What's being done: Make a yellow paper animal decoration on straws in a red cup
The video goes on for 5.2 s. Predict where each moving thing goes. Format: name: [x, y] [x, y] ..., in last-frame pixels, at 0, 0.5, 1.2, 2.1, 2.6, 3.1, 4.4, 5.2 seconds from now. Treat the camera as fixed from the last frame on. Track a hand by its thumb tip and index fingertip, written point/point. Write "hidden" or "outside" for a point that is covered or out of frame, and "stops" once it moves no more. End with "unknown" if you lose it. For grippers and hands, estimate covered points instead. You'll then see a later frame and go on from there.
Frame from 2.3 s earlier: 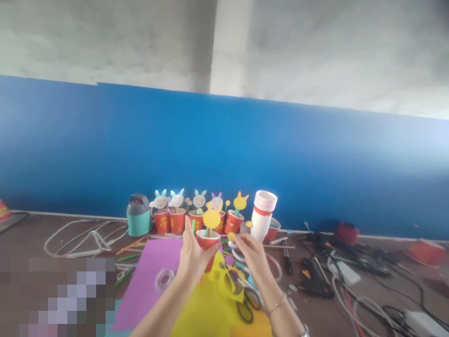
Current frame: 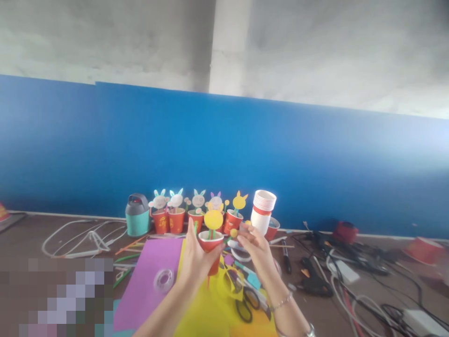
red cup with yellow paper animal on straws: [211, 250] [214, 252] [211, 257] [201, 256] [201, 256] [194, 256] stops
thin white tape roll: [271, 269] [271, 269] [271, 269] [271, 269] [271, 269] [271, 269] [267, 265] [235, 250]
left hand: [220, 243]/[191, 217] [222, 246]/[194, 219] [217, 244]/[187, 222] [202, 246]/[201, 227] [205, 246]/[210, 232] [222, 249]/[223, 250] [217, 246]/[219, 246] [220, 257]/[228, 235]
right hand: [239, 234]/[240, 226] [235, 234]/[234, 240] [240, 240]/[238, 241] [223, 282]/[218, 289] [212, 293]/[209, 285] [228, 246]/[228, 250] [263, 260]/[260, 264] [239, 250]/[235, 252]

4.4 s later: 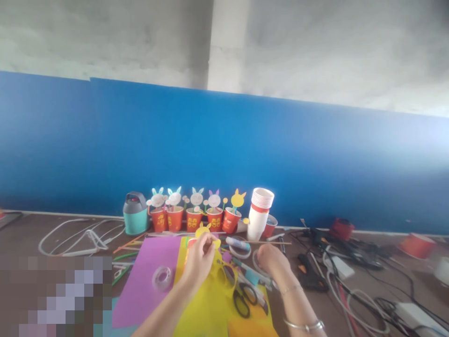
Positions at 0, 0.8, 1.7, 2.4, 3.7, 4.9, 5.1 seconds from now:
thin white tape roll: [265, 262] [233, 247] [228, 241] [227, 241] [261, 259] [264, 262] [264, 262]
small yellow paper circle: [217, 243] hidden hidden hidden hidden [224, 249] [224, 249]
left hand: [215, 244]/[217, 244] [218, 254]/[226, 233] [219, 246]/[224, 237] [217, 246]/[225, 239] [221, 240]/[221, 241] [226, 257]/[222, 232] [228, 251]/[224, 233]
right hand: [261, 256]/[258, 261] [237, 247]/[232, 249] [224, 250]/[219, 241] [223, 250]/[220, 244] [252, 255]/[250, 256] [232, 251]/[229, 255] [233, 250]/[230, 256]

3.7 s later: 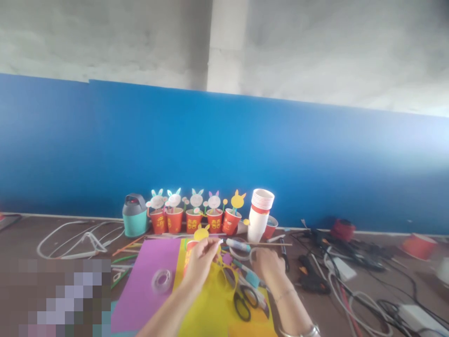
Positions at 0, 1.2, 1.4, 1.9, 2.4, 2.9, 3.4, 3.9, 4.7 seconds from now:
left hand: [221, 242]/[221, 243] [226, 259]/[222, 234] [228, 253]/[224, 235] [227, 250]/[223, 239] [227, 250]/[227, 258] [225, 250]/[224, 258] [224, 253]/[225, 261] [223, 254]/[224, 261] [221, 251]/[219, 258]
right hand: [253, 257]/[250, 258] [233, 253]/[230, 257] [233, 252]/[231, 258] [230, 250]/[228, 256] [227, 247]/[228, 251] [228, 247]/[225, 256] [227, 247]/[224, 257] [231, 245]/[228, 252] [245, 254]/[238, 245]

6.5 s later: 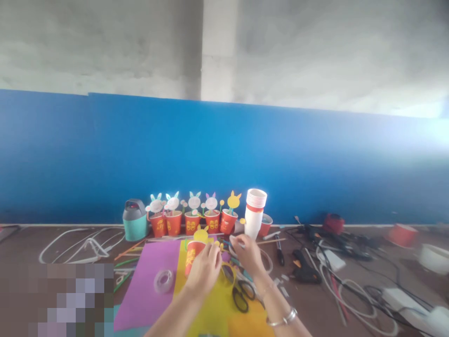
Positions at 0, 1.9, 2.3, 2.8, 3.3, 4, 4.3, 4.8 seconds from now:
red cup with yellow paper animal on straws: [194, 256] [203, 272] [213, 287] [216, 288] [213, 288] [214, 287] [215, 288] [212, 283]
small yellow paper circle: hidden hidden [212, 250] [206, 251] [205, 252] [207, 253] [208, 254] [198, 248]
left hand: [217, 251]/[221, 255] [196, 252]/[195, 249] [209, 266]/[209, 258] [212, 267]/[213, 261] [208, 263]/[211, 254] [209, 263]/[212, 254] [211, 264]/[215, 257] [201, 260]/[200, 252]
right hand: [233, 239]/[232, 246] [213, 278]/[215, 281] [211, 246]/[211, 252] [208, 248]/[209, 253] [208, 249]/[210, 256] [208, 251]/[207, 260] [208, 252]/[210, 260] [212, 240]/[210, 235]

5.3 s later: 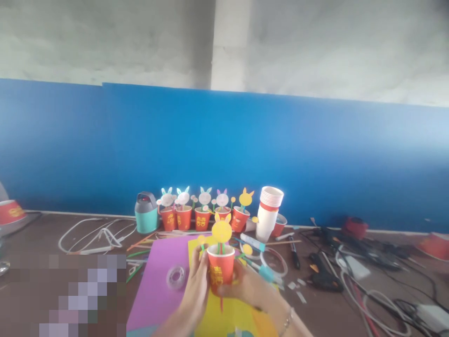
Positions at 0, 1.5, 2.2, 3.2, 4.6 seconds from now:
red cup with yellow paper animal on straws: [221, 268] [215, 259] [223, 271] [209, 253] [215, 257]
small yellow paper circle: [201, 241] [192, 238] [205, 239] [188, 230] [189, 239]
left hand: [207, 251]/[203, 242] [219, 258]/[218, 250] [226, 271]/[228, 259] [211, 251]/[211, 246] [218, 256]/[217, 249]
right hand: [215, 290]/[215, 265] [218, 280]/[217, 254] [237, 255]/[233, 255] [215, 284]/[218, 294] [215, 278]/[215, 288]

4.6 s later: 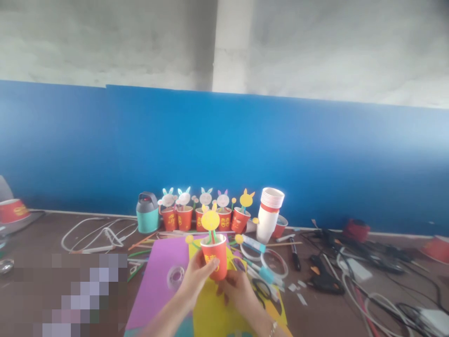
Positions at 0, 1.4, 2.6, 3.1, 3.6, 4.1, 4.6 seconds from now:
red cup with yellow paper animal on straws: [215, 257] [214, 257] [216, 260] [208, 254] [215, 262] [206, 252] [212, 257]
small yellow paper circle: [189, 239] [192, 235] [191, 240] [190, 227] [199, 230] [187, 226] [185, 238]
left hand: [219, 256]/[217, 249] [218, 256]/[214, 248] [222, 261]/[219, 251] [210, 250]/[209, 244] [218, 260]/[216, 245] [209, 248]/[208, 241] [217, 256]/[213, 246]
right hand: [215, 278]/[215, 288] [215, 282]/[218, 293] [212, 281]/[215, 292] [214, 295]/[214, 298] [228, 244]/[232, 257] [211, 293]/[213, 307] [207, 282]/[211, 296]

